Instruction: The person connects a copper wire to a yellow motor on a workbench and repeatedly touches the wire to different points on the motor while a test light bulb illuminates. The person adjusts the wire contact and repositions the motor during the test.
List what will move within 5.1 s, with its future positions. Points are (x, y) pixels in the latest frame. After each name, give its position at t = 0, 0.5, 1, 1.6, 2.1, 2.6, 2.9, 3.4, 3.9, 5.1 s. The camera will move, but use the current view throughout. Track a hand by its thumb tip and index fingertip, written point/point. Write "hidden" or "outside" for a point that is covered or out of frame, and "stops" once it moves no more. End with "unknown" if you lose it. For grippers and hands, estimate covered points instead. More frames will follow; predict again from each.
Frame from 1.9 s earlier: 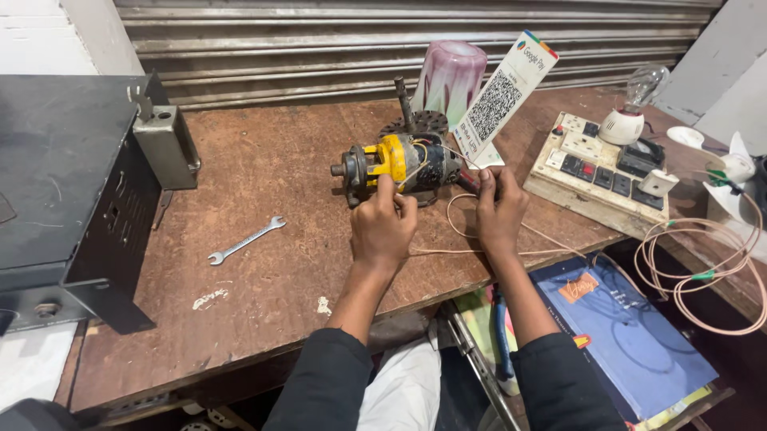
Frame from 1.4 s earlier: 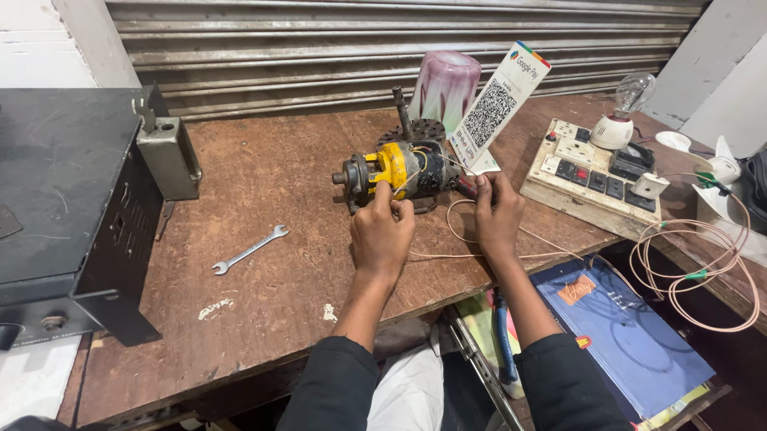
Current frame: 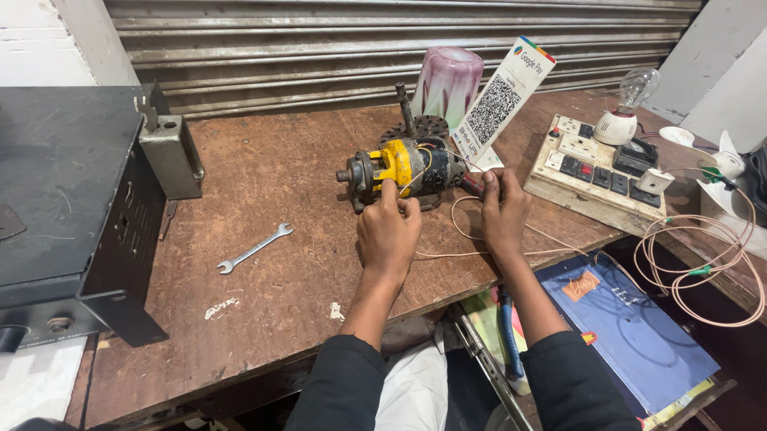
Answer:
copper test wire: (465, 251) (466, 252) (469, 253) (474, 253) (475, 253) (477, 260) stops
left hand: (402, 200)/(397, 196) (402, 201)/(401, 198) (408, 202)/(404, 198) (417, 203)/(413, 197) (424, 204)/(415, 203) (418, 203)/(415, 198) (416, 204)/(411, 197) (418, 204)/(410, 204) stops
right hand: (488, 171)/(488, 181) (487, 175)/(487, 184) (490, 176)/(488, 184) (495, 173)/(494, 186) (498, 175)/(496, 184) (508, 190)/(513, 204) (504, 193)/(510, 208) (497, 193)/(507, 208) (499, 192)/(508, 207) (506, 191)/(512, 206)

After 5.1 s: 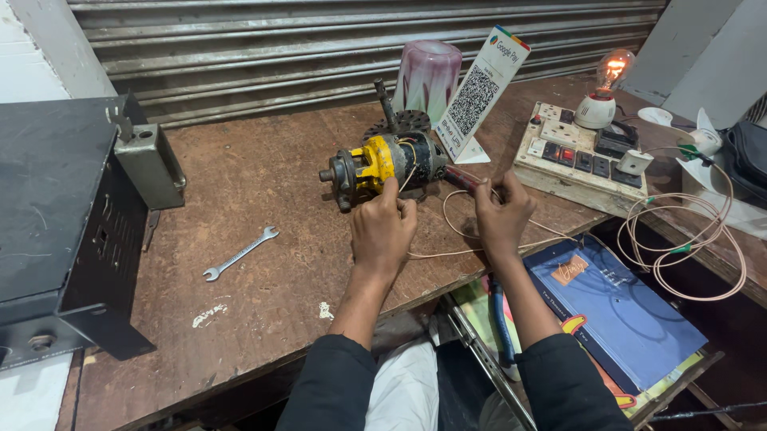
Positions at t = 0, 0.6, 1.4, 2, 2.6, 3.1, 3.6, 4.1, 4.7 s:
right hand: (486, 179)/(493, 194) (471, 167)/(474, 177) (478, 170)/(477, 183) (494, 179)/(498, 193) (489, 179)/(495, 193) stops

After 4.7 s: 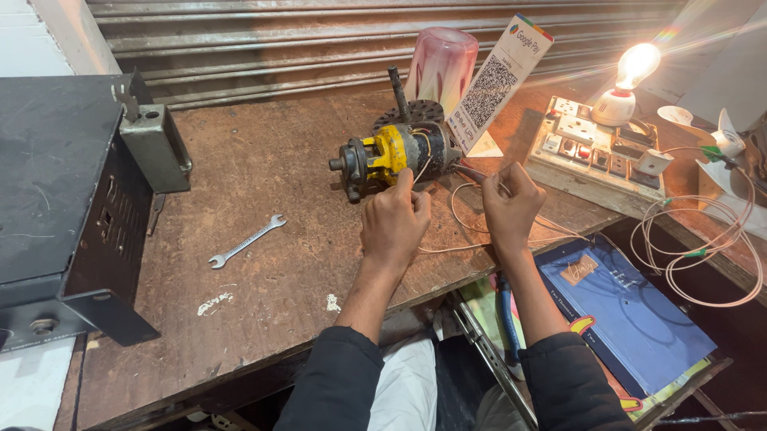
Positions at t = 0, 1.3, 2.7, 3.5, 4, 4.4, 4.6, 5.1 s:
left hand: (414, 191)/(410, 195) (410, 170)/(407, 164) (433, 187)/(426, 188) (421, 185)/(423, 188) (405, 166)/(404, 160) (400, 171)/(405, 152) (412, 173)/(417, 153) (434, 199)/(430, 183)

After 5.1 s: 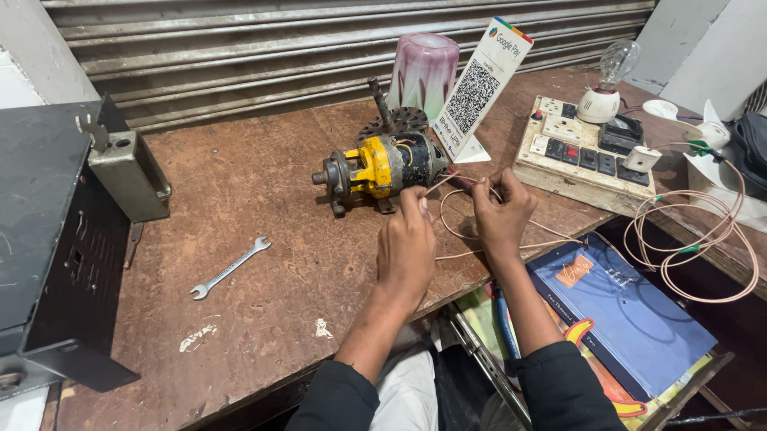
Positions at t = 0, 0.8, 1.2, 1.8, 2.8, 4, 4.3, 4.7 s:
left hand: (424, 208)/(419, 192) (412, 193)/(417, 203) (411, 192)/(416, 199) (413, 192)/(418, 200) (410, 195)/(416, 204) (409, 197)/(416, 206) (414, 198)/(416, 207) (422, 229)/(418, 218)
right hand: (485, 180)/(489, 194) (488, 180)/(489, 196) (486, 179)/(491, 193) (488, 180)/(490, 195) (484, 181)/(489, 197) (503, 178)/(503, 194) (518, 171)/(513, 185) (528, 170)/(516, 179)

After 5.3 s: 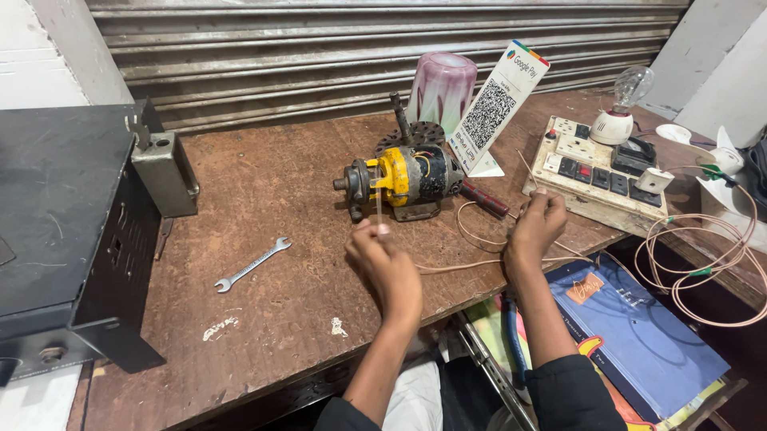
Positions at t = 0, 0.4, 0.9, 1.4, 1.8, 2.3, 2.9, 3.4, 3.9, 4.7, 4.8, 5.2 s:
copper test wire: (476, 265) (469, 259) (474, 243) (466, 252) (464, 251) (466, 255) stops
left hand: (388, 235)/(385, 234) (349, 218)/(357, 220) (344, 191)/(352, 181) (355, 215)/(359, 214) (369, 189)/(367, 188) (375, 199)/(376, 201) (380, 201)/(377, 203) (383, 201)/(382, 204) (390, 197)/(385, 199) stops
right hand: (542, 189)/(532, 199) (543, 189)/(532, 198) (540, 189)/(530, 200) (511, 191)/(505, 196) (513, 195)/(502, 203) (506, 199)/(496, 206) (495, 200)/(487, 206) stops

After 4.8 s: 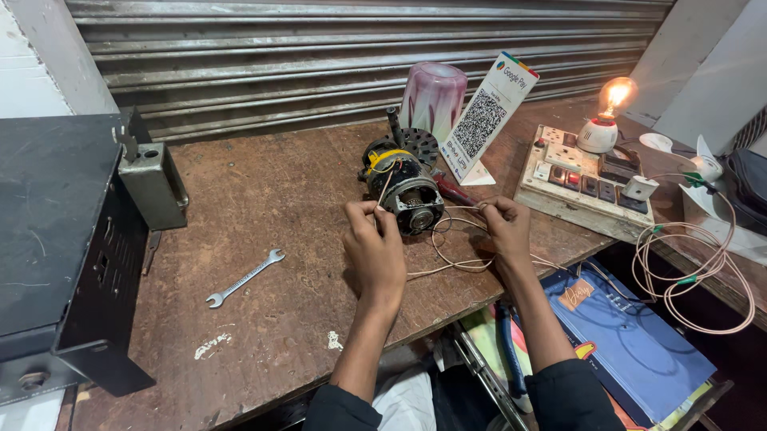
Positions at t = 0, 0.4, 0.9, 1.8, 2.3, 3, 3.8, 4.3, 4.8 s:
copper test wire: (458, 265) (459, 263) (458, 263) (452, 264) (446, 286) (451, 310) (443, 276) stops
left hand: (380, 207)/(376, 209) (383, 208)/(377, 208) (384, 207)/(379, 207) (356, 210)/(352, 200) (336, 241)/(333, 231) (351, 277)/(351, 265) (348, 237)/(354, 216) (351, 243)/(362, 221) (357, 236)/(367, 215)
right hand: (485, 206)/(476, 208) (485, 207)/(475, 210) (485, 207)/(475, 209) (484, 214)/(477, 216) (481, 246)/(476, 249) (499, 279)/(493, 282) (477, 226)/(468, 230) (478, 226)/(469, 229) (482, 220)/(473, 224)

